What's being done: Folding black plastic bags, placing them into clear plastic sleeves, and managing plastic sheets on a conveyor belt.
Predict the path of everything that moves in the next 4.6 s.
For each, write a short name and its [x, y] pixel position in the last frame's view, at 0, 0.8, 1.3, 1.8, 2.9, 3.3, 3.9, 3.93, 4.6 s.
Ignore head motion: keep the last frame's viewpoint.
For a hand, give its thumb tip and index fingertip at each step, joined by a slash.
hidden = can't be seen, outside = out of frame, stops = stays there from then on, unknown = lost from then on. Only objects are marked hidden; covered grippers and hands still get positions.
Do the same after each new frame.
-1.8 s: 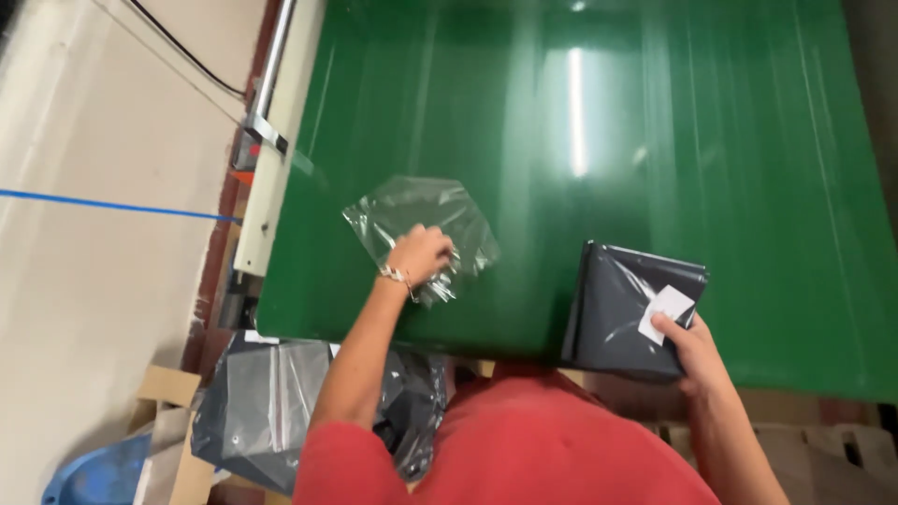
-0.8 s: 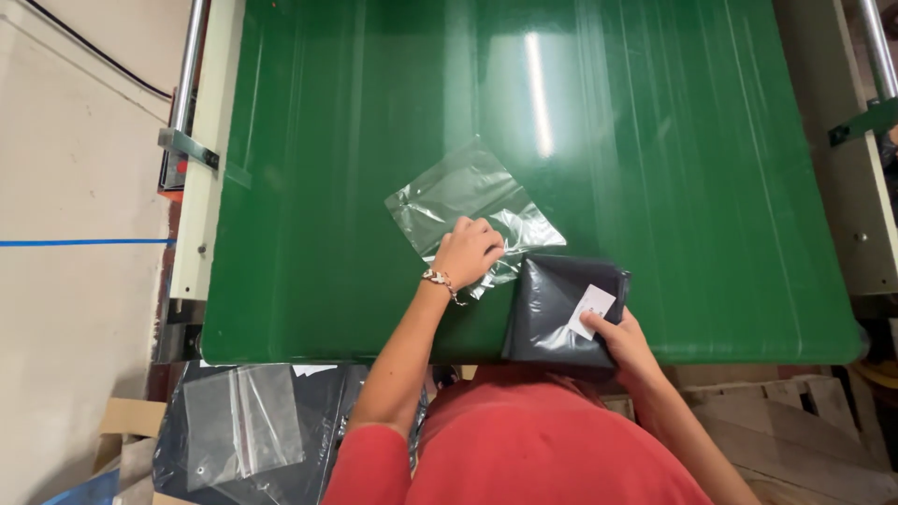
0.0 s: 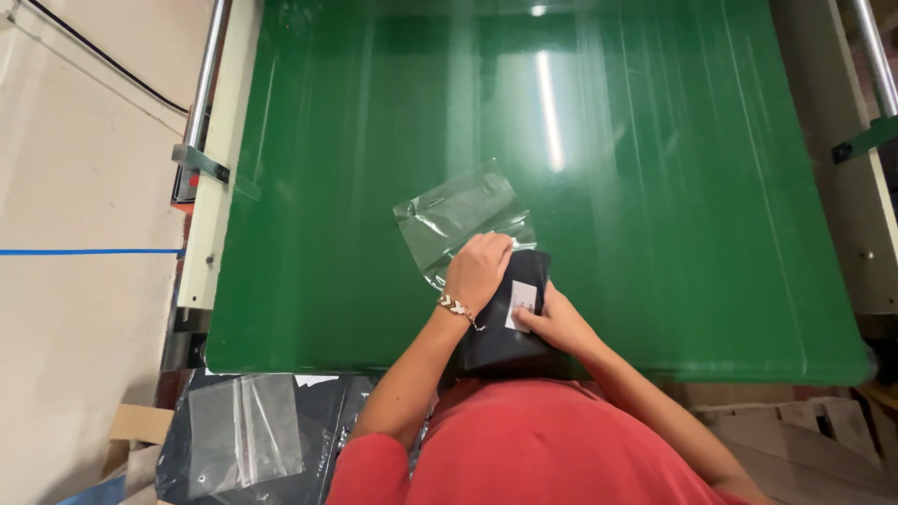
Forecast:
clear plastic sleeve: [466, 227] [473, 224] [478, 233] [471, 225] [498, 282] [481, 274] [452, 311] [453, 314] [514, 445]
folded black bags with white label: [508, 316] [503, 306] [504, 288] [494, 276] [511, 313] [475, 281] [440, 301] [443, 307] [509, 444]
left hand: [511, 252]/[509, 249] [550, 256]/[544, 265] [508, 303]/[493, 280] [455, 300]/[449, 293] [461, 345]/[455, 356] [408, 286]/[406, 314] [450, 394]/[438, 402] [452, 405]/[440, 409] [483, 407]/[486, 377]
right hand: [513, 313]/[526, 289] [510, 299]/[517, 278] [501, 292]/[524, 266] [510, 270]/[529, 259] [567, 325]/[576, 324] [559, 240]/[570, 261] [507, 355]/[456, 366] [501, 359]/[449, 365] [535, 492]/[549, 501]

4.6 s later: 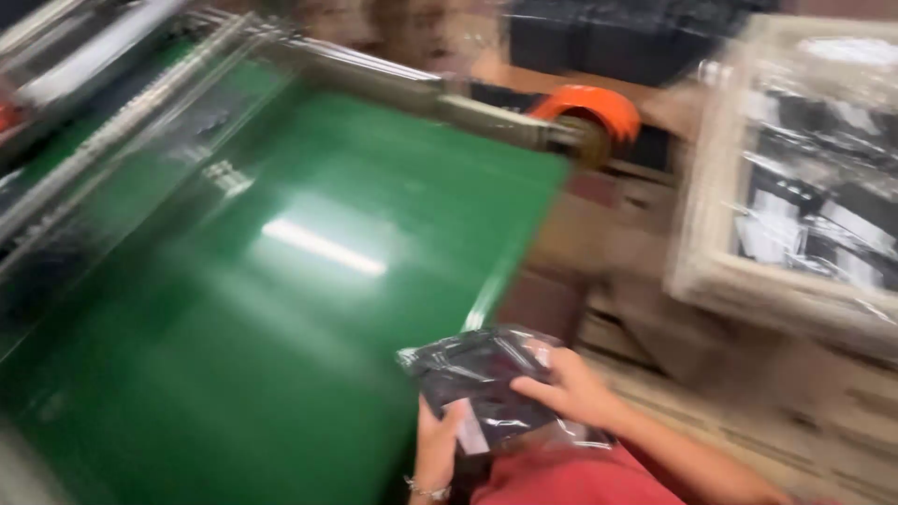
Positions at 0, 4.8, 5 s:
left hand: [461, 403]/[443, 389] outside outside

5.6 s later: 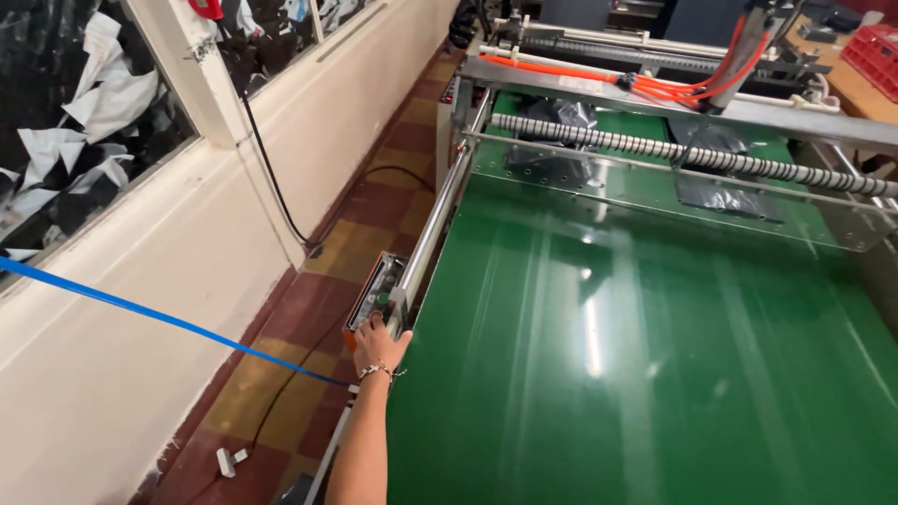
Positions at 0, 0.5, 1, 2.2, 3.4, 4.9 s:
pile of crumpled black plastic sheets: [556, 147] [556, 147] [556, 147] [556, 147] [556, 147] [563, 248]
left hand: [411, 335]/[377, 317] [415, 329]/[385, 320] [415, 337]/[384, 321] [418, 331]/[382, 321] [408, 321]/[384, 315] [540, 305]/[543, 276]

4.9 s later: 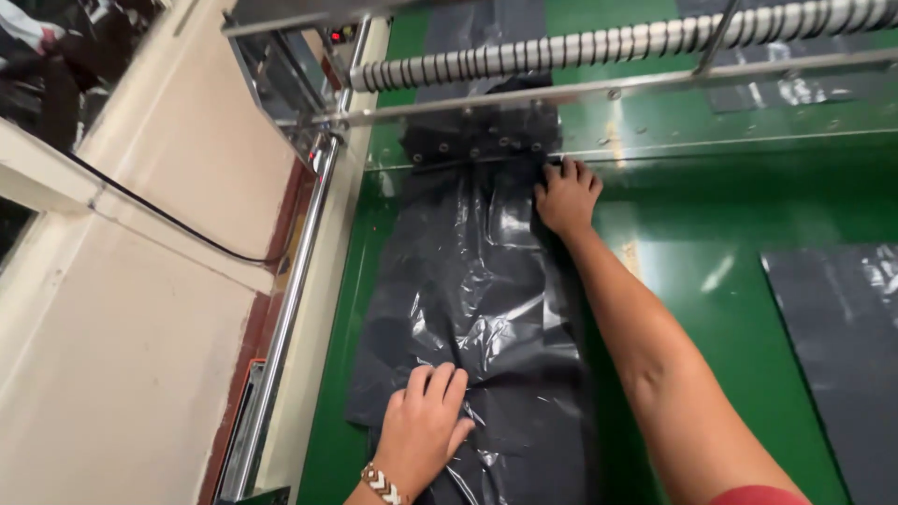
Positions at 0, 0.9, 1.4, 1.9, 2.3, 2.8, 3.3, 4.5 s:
pile of crumpled black plastic sheets: [477, 337] hidden hidden [473, 359] [467, 371] [483, 379] [489, 370] [539, 354]
right hand: [538, 188]/[547, 167] [529, 328]/[499, 307] [536, 373]/[535, 375] [535, 185]/[530, 173] [558, 384]/[520, 362] unknown

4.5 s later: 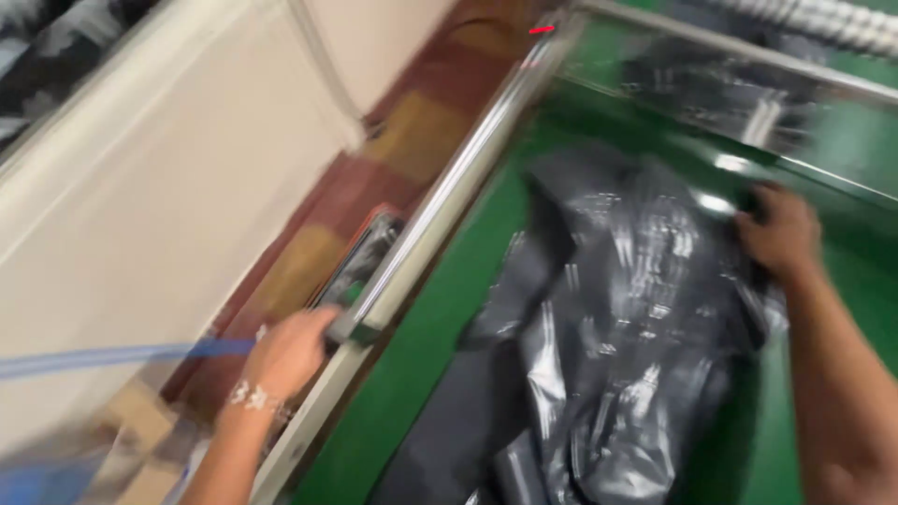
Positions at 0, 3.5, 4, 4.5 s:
pile of crumpled black plastic sheets: [617, 337] [697, 380] stops
right hand: [742, 217]/[752, 192] [208, 238]/[226, 236] [354, 21]/[368, 9] outside

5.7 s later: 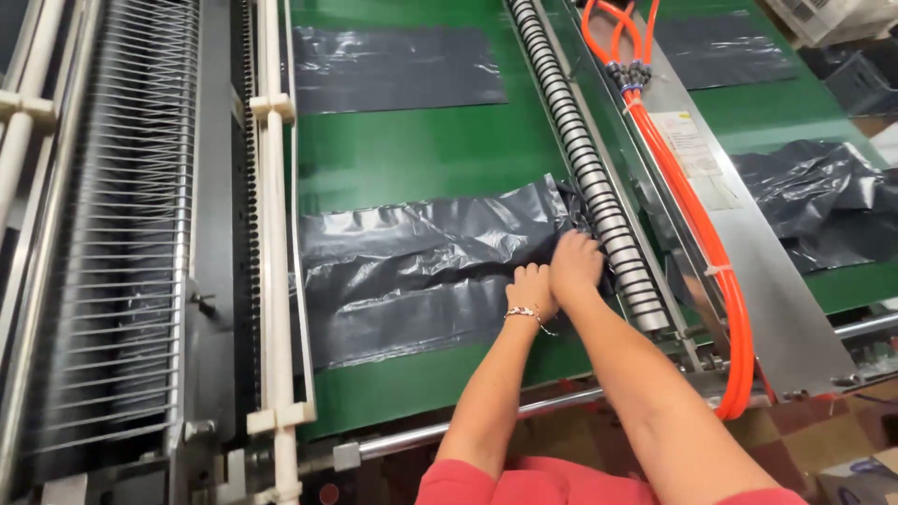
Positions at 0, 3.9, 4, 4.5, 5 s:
single creased black plastic bag: [558, 231] hidden outside outside outside
left hand: [556, 294]/[547, 276] [509, 200]/[483, 161] [625, 258]/[614, 211] outside outside

